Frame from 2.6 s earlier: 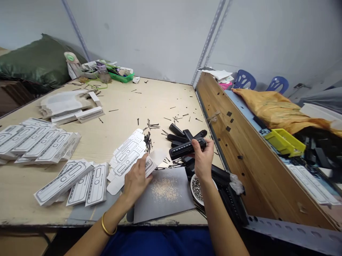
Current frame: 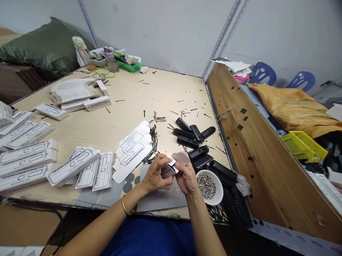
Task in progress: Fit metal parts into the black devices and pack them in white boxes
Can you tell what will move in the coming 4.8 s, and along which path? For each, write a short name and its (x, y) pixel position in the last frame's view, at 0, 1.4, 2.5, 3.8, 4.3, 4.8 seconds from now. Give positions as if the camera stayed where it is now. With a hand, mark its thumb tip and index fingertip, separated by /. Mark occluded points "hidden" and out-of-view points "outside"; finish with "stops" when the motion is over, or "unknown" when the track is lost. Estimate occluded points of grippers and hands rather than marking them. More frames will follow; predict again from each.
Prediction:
white printed box: (168, 169) (85, 172) (88, 166) stops
black oblong device: (188, 142) (188, 142) (188, 142) (169, 154) (167, 159) (168, 161)
left hand: (170, 173)/(171, 161) (109, 156)/(96, 145) (164, 149)/(163, 140) (172, 162)/(171, 148) (163, 152)/(166, 149) (164, 155)/(168, 152)
right hand: (176, 162)/(179, 156) (190, 169)/(186, 167) (207, 179)/(205, 179) (191, 169)/(189, 168) (189, 174)/(186, 174) (185, 173)/(182, 174)

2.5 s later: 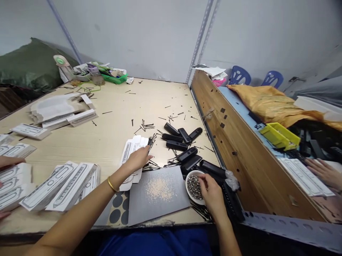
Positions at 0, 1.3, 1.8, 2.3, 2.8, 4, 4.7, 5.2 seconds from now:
white printed box: hidden hidden hidden hidden (129, 155) (137, 177) (154, 199) (152, 209)
black oblong device: (176, 145) (156, 161) (155, 166) (156, 168) (178, 172) (160, 177) hidden hidden
left hand: (153, 157)/(152, 148) (160, 168)/(158, 155) (150, 160)/(154, 157) (152, 163)/(155, 159) (181, 177)/(179, 167) (143, 165)/(156, 166) (163, 178)/(155, 163) (167, 192)/(155, 166)
right hand: (197, 181)/(196, 180) (178, 172)/(177, 172) (177, 178)/(175, 178) (173, 177)/(171, 179) (197, 171)/(197, 171) (154, 148)/(159, 146) (165, 169)/(167, 164) (169, 170)/(167, 175)

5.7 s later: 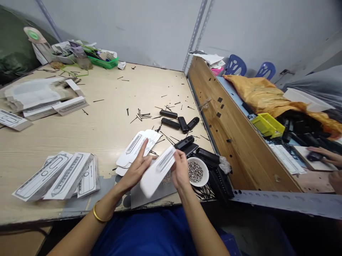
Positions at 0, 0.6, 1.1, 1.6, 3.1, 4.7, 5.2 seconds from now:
white printed box: (159, 171) (146, 159) (146, 158) (157, 154) (159, 164) hidden hidden
black oblong device: hidden (178, 154) (147, 154) (158, 151) hidden hidden hidden
left hand: (156, 163)/(152, 144) (154, 165)/(148, 149) (156, 159)/(147, 144) (164, 159)/(153, 140) (166, 167)/(158, 150) (112, 143)/(106, 131) (182, 146)/(178, 140)
right hand: (172, 153)/(171, 152) (174, 158)/(175, 145) (161, 140)/(160, 138) (169, 143)/(167, 142) (156, 167)/(156, 157) (194, 169)/(191, 168) (193, 168)/(191, 170)

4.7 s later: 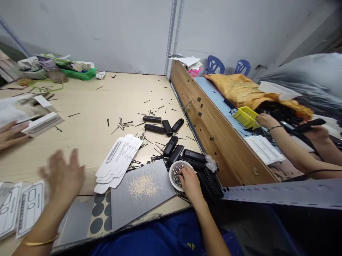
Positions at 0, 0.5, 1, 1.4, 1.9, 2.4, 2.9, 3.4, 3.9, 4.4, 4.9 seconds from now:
white printed box: (113, 154) (113, 154) (113, 154) (113, 154) (113, 154) (113, 154) (113, 154) (121, 158) (112, 181) (127, 192) (131, 200)
black oblong device: (170, 146) (168, 145) (155, 152) (137, 166) (138, 170) (134, 169) (150, 169) (141, 179) (141, 179) (141, 179) hidden
left hand: (87, 161)/(80, 148) (169, 151)/(165, 145) (152, 161)/(154, 146) (135, 161)/(139, 158) (135, 165)/(140, 161) (134, 165)/(137, 161) (161, 171)/(157, 161) (122, 164)/(111, 151) (111, 169)/(131, 165) (134, 179)/(140, 170) (133, 173)/(134, 162)
right hand: (182, 175)/(179, 174) (181, 174)/(179, 176) (177, 164)/(178, 164) (161, 171)/(160, 171) (156, 172)/(155, 173) (155, 175)/(153, 176) (169, 160)/(169, 159) (126, 149)/(131, 140) (128, 149)/(136, 146) (129, 170)/(141, 168) (135, 164)/(137, 165)

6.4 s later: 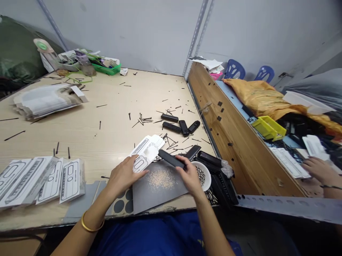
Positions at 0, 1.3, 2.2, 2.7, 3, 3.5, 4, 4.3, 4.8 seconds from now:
white printed box: (140, 163) (163, 165) (160, 169) (113, 172) (73, 173) (72, 165) stops
black oblong device: (172, 160) (164, 162) hidden hidden hidden hidden hidden hidden hidden
black oblong device: (192, 153) (192, 153) (192, 153) (192, 153) (192, 153) (197, 148) (178, 152) (172, 159) (169, 159)
left hand: (147, 169)/(139, 156) (168, 170)/(161, 149) (166, 174)/(157, 150) (124, 164)/(114, 158) (91, 171)/(80, 161) (201, 155)/(197, 144) (179, 152)/(174, 144) (169, 153)/(169, 152) (167, 153)/(166, 152)
right hand: (176, 168)/(175, 158) (176, 152)/(176, 147) (167, 160)/(163, 159) (182, 165)/(181, 159) (199, 169)/(196, 168) (195, 174)/(193, 176) (197, 171)/(196, 173) (190, 169)/(189, 168) (185, 168)/(182, 170)

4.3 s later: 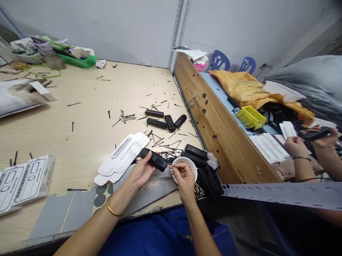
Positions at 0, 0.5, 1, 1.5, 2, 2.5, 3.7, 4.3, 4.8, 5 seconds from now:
white printed box: (120, 151) (120, 151) (120, 151) (120, 151) (120, 151) (120, 151) (122, 185) (134, 194) (136, 178) (129, 172)
black oblong device: (154, 159) (150, 160) (131, 168) (148, 162) (149, 163) (151, 161) (146, 163) hidden hidden hidden
left hand: (152, 152)/(152, 152) (149, 154)/(148, 152) (147, 171)/(144, 157) (151, 156)/(151, 154) (152, 159)/(151, 155) (155, 155)/(154, 152) (129, 166)/(143, 164) (144, 170)/(135, 151) (134, 166)/(127, 145) (135, 176)/(130, 157)
right hand: (174, 167)/(173, 167) (168, 168)/(166, 170) (177, 172)/(177, 169) (162, 170)/(161, 168) (161, 169)/(161, 171) (187, 168)/(188, 172) (140, 149)/(149, 147) (147, 153)/(150, 156) (151, 151)/(152, 150) (146, 153)/(141, 152)

